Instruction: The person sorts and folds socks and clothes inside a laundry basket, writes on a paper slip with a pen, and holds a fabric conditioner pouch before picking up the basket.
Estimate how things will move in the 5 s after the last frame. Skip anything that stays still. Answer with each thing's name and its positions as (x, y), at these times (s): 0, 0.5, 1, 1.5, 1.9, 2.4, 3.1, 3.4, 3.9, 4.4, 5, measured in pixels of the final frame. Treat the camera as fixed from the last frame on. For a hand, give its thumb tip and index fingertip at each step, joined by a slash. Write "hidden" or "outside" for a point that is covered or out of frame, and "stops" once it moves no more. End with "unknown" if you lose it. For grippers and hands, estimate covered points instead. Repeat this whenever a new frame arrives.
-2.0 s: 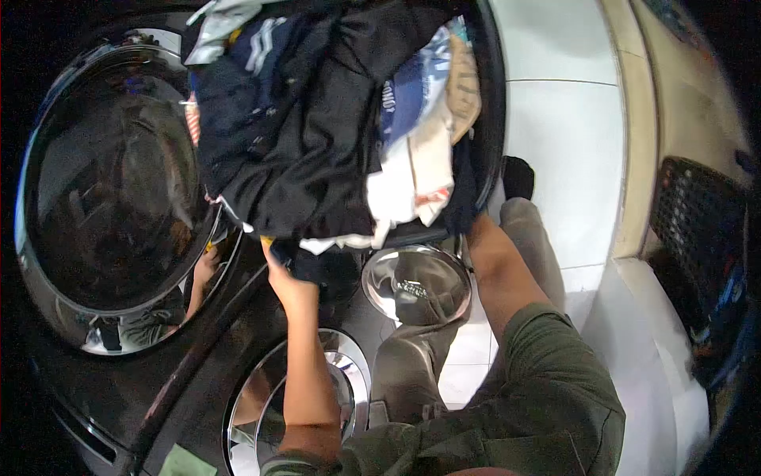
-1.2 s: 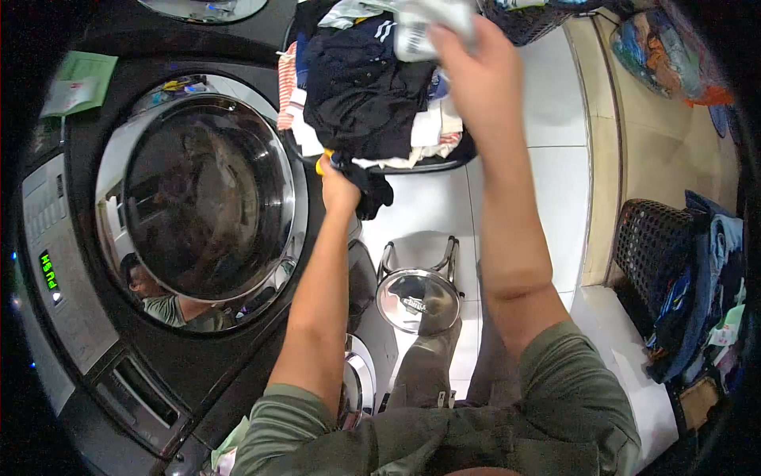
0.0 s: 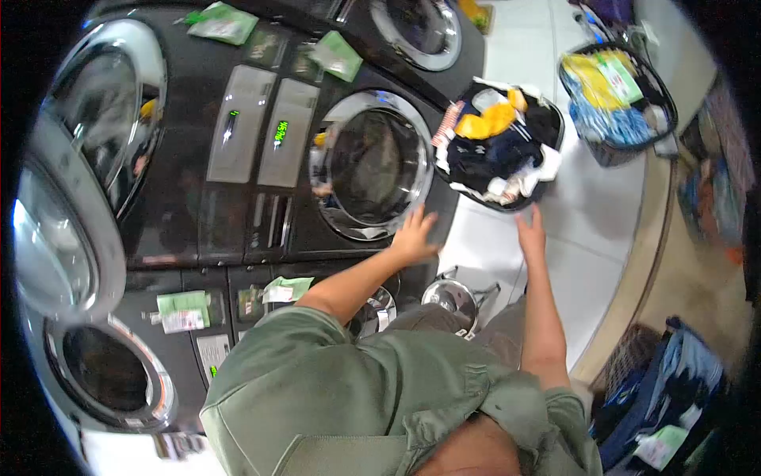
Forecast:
green paper slip with receipt and clip: hidden (167, 325) (176, 331) (179, 342) (445, 305) (545, 289) (568, 362) (592, 310) (507, 224) (584, 167) (582, 170)
left hand: (437, 250)/(434, 214) (226, 308)/(220, 309) (140, 319)/(124, 340) (141, 321)/(119, 330) (140, 316)/(114, 331) (140, 335)/(128, 351) (256, 245)/(227, 240) (281, 277)/(265, 269) (381, 217)/(383, 213) (470, 153)/(485, 144) (504, 141)/(509, 136)
right hand: (516, 215)/(532, 203) (353, 220)/(358, 210) (158, 326)/(154, 320) (151, 344)/(149, 334) (426, 275)/(426, 260) (538, 270)/(547, 255) (582, 340)/(589, 337) (603, 283)/(613, 278) (517, 180)/(525, 185) (615, 143)/(606, 146) (605, 149)/(597, 150)

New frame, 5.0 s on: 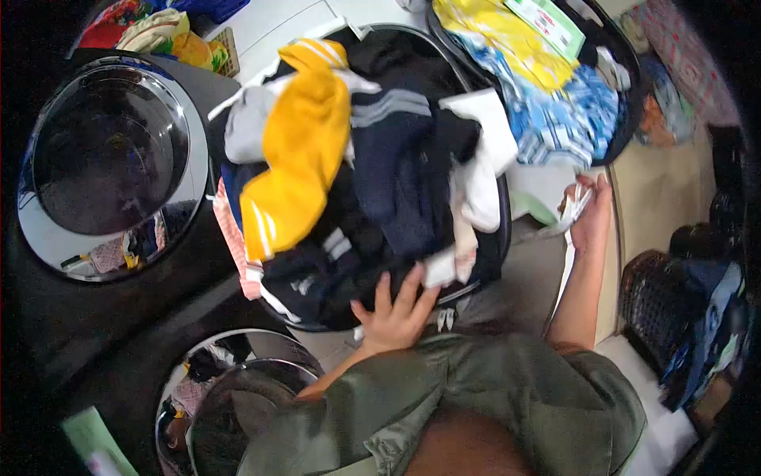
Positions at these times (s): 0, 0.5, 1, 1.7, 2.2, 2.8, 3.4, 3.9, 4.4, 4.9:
green paper slip with receipt and clip: (547, 212) (520, 372) (481, 338) (497, 305) (491, 311) (490, 297) stops
yellow sock with white stripes: (295, 161) (295, 161) (295, 161) (295, 161) (295, 161) (153, 300) (360, 358) (361, 358) (357, 363) (352, 360)
yellow sock with white stripes: (314, 55) (314, 55) (314, 55) (314, 55) (314, 55) (305, 69) (341, 270) (360, 340) (357, 345) (352, 344)
left hand: (428, 296)/(431, 280) (488, 371)/(493, 356) (478, 344)/(475, 332) (486, 295)/(483, 296) (481, 302)/(482, 299) (103, 327)/(124, 305) (354, 368)/(334, 352) (335, 384)/(324, 383) (335, 399)/(331, 394) (327, 390)/(333, 377)
right hand: (600, 177)/(579, 178) (563, 351)/(551, 344) (490, 340)/(487, 324) (536, 301)/(540, 296) (506, 299)/(503, 279) (349, 121)/(362, 83) unknown

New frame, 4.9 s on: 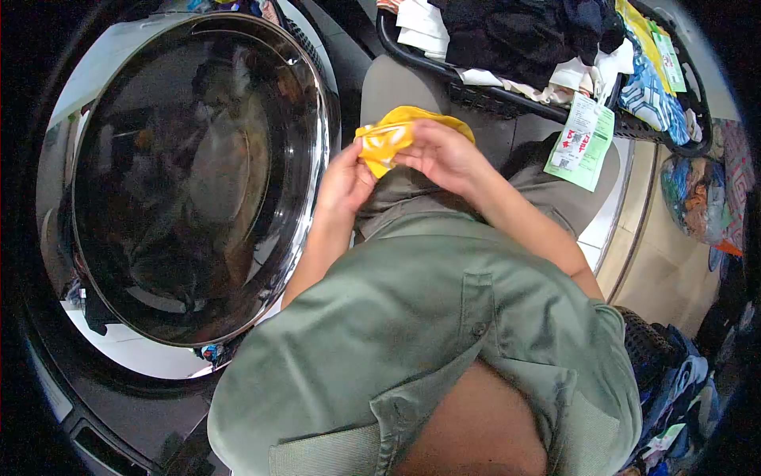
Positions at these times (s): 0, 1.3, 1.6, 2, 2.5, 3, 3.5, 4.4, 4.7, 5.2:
yellow sock with white stripes: (404, 134) outside outside outside outside stops
yellow sock with white stripes: (409, 127) outside outside outside outside stops
light grey ankle sock: outside outside outside outside (652, 70) (466, 110) (490, 111) (440, 140) (460, 139) (414, 110)
light grey ankle sock: hidden outside outside outside hidden (410, 122) (399, 121) (384, 107) stops
left hand: (360, 137)/(377, 130) outside outside outside unknown
right hand: (410, 130)/(398, 127) outside outside unknown

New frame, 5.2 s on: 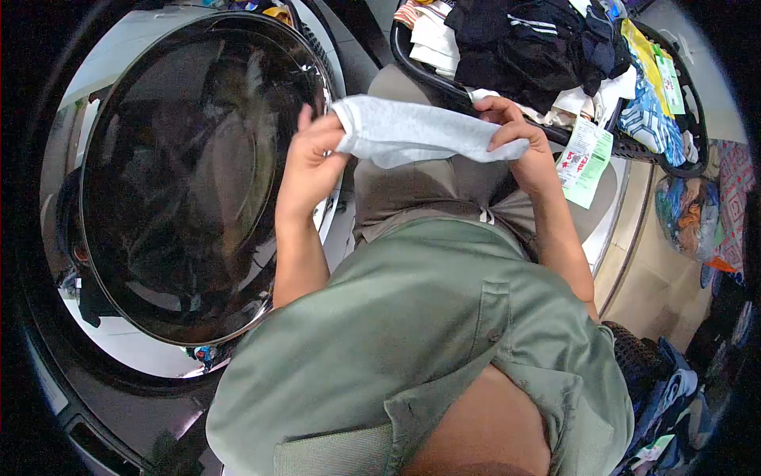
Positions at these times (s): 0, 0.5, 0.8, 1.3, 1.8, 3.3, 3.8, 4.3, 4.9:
light grey ankle sock: (426, 129) (405, 142) (417, 155) (409, 133) (408, 134) (429, 31) outside outside outside
light grey ankle sock: (404, 155) (404, 155) (404, 155) (411, 127) (414, 128) (439, 21) outside outside outside
navy sock with white stripes: (531, 25) (531, 25) (531, 25) (531, 25) (531, 25) (531, 25) (523, 21) (542, 37) (537, 74)
left hand: (353, 150)/(367, 143) (365, 134)/(359, 148) (354, 136)/(338, 115) (377, 116)/(377, 90) (368, 123)/(371, 126) (425, 43)/(420, 28) (451, 2)/outside (547, 50)/(543, 22) (522, 46)/(540, 58)
right hand: (494, 144)/(491, 142) (450, 141)/(453, 128) (479, 140)/(471, 135) (472, 147)/(473, 154) (380, 129)/(378, 129) (482, 81)/(490, 48) (551, 43)/(552, 26) (563, 55)/(559, 49) (578, 93)/(578, 88)

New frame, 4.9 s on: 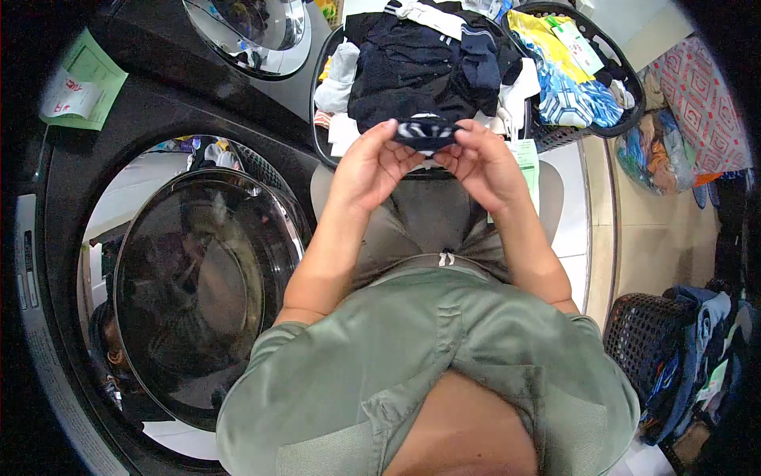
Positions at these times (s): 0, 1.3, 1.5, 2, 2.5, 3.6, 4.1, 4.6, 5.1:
navy sock with white stripes: (424, 133) (455, 194) (456, 178) (453, 213) (438, 191) (401, 98) (408, 95) (408, 95) (401, 112)
navy sock with white stripes: (480, 59) (480, 59) (480, 59) (480, 59) (480, 59) (485, 56) (452, 41) (397, 76) (405, 101)
left hand: (392, 124)/(411, 126) (432, 193)/(446, 188) (441, 198)/(445, 181) (452, 155)/(461, 176) (444, 159)/(466, 167) (350, 95)/(324, 83) (416, 75)/(367, 14) (333, 73)/(337, 64) (353, 97)/(349, 84)
right hand: (453, 138)/(451, 134) (474, 169)/(480, 151) (479, 161)/(480, 143) (472, 221)/(453, 202) (485, 209)/(430, 178) (517, 38)/(521, 37) (449, 13)/(441, 16) (474, 58)/(473, 60) (461, 112)/(468, 119)

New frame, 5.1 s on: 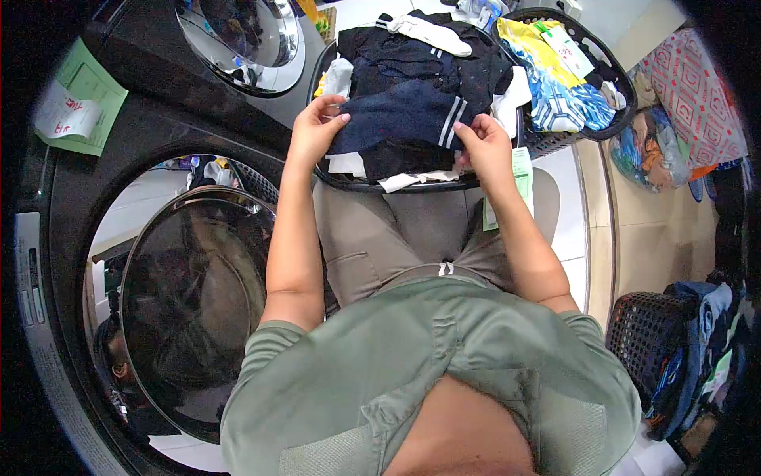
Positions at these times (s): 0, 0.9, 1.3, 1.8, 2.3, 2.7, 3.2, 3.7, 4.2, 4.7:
navy sock with white stripes: (395, 129) (364, 116) (295, 51) outside (411, 34) (395, 129) stops
navy sock with white stripes: (398, 115) (364, 101) (308, 29) outside (401, 16) (395, 115) (386, 105) outside outside hidden
navy sock with white stripes: hidden hidden hidden hidden hidden (446, 41) (427, 26) outside outside hidden
left hand: (348, 114)/(344, 101) (342, 76)/(337, 88) outside unknown
right hand: (454, 125)/(461, 132) (396, 99)/(409, 102) outside (363, 17)/outside (526, 38)/(516, 25) (442, 56)/(441, 47) (437, 0)/outside unknown

